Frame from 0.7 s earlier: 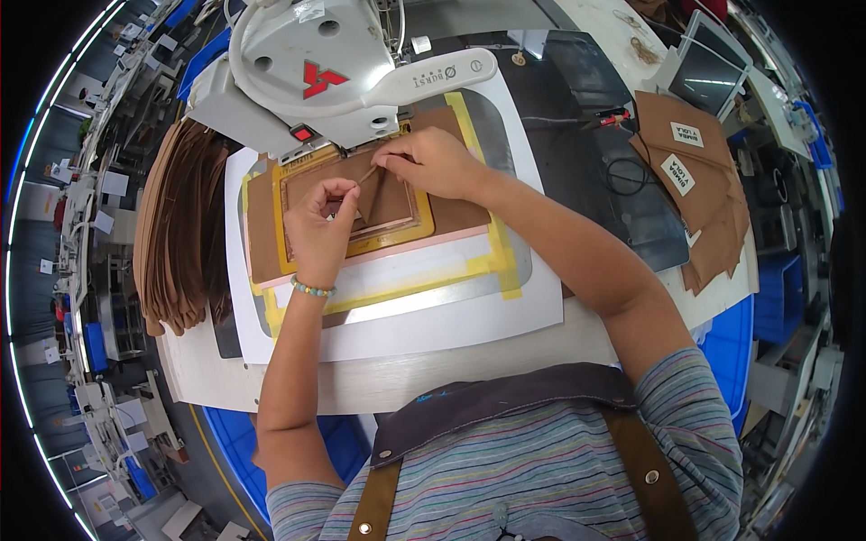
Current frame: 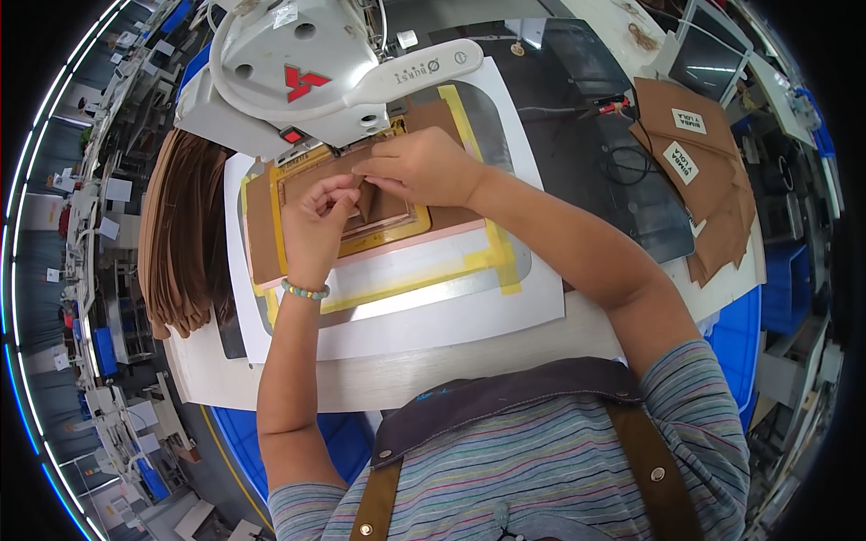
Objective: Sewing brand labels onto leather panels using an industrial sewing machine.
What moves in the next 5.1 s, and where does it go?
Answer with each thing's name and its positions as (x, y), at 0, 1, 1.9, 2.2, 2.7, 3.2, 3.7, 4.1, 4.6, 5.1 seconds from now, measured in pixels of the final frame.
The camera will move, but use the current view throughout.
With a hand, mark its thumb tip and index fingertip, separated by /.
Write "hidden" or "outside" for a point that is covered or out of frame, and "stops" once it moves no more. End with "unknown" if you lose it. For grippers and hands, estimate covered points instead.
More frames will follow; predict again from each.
small brown pocket piece with white brand label: (363, 197) (354, 188) (352, 179) (348, 180) (333, 189) (339, 191) (343, 185) stops
left hand: (351, 195)/(351, 179) (350, 196)/(357, 190) (363, 196)/(367, 185) (370, 199)/(373, 187) (387, 206)/(390, 192) (388, 222)/(395, 209) (383, 232)/(382, 213) (387, 235)/(385, 211) (383, 231)/(382, 202) (394, 238)/(392, 214)
right hand: (374, 182)/(363, 171) (389, 184)/(385, 180) (389, 159)/(369, 155) (390, 172)/(387, 166) (406, 174)/(410, 173) (421, 178)/(414, 173) (418, 213)/(417, 210) (415, 214)/(419, 209) (433, 204)/(423, 198) (428, 229)/(421, 218)

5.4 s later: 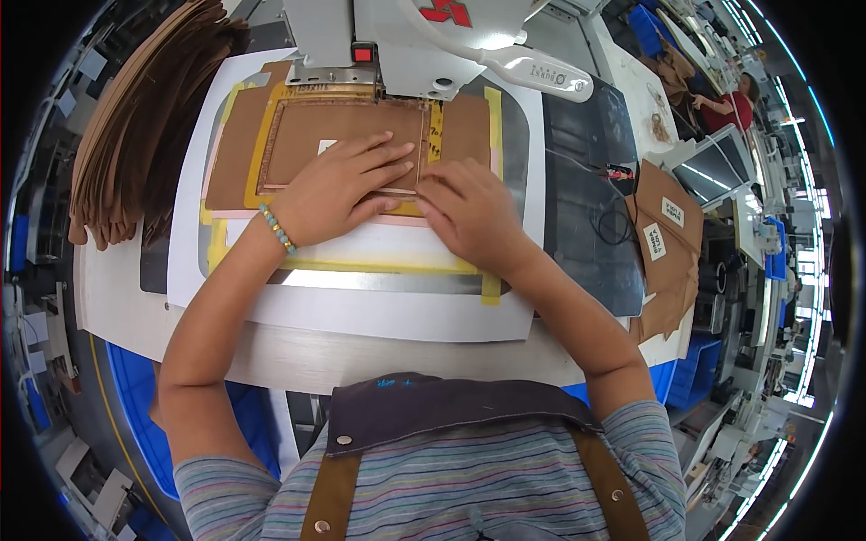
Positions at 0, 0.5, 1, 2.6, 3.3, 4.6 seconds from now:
small brown pocket piece with white brand label: (344, 133) (342, 132) (346, 130) (350, 95) (336, 101) (460, 104)
large brown leather panel: (233, 151) (233, 151) (233, 151) (233, 151) (233, 151) (366, 118)
left hand: (386, 203)/(406, 165) (380, 208)/(400, 174) (372, 213)/(397, 179) (320, 112)/(327, 88) (254, 103)/(263, 86) (324, 100)/(316, 106)
right hand: (429, 209)/(425, 192) (434, 218)/(413, 198) (429, 226)/(406, 202) (531, 440)/(476, 428) (648, 511)/(640, 540) (465, 223)/(458, 189)

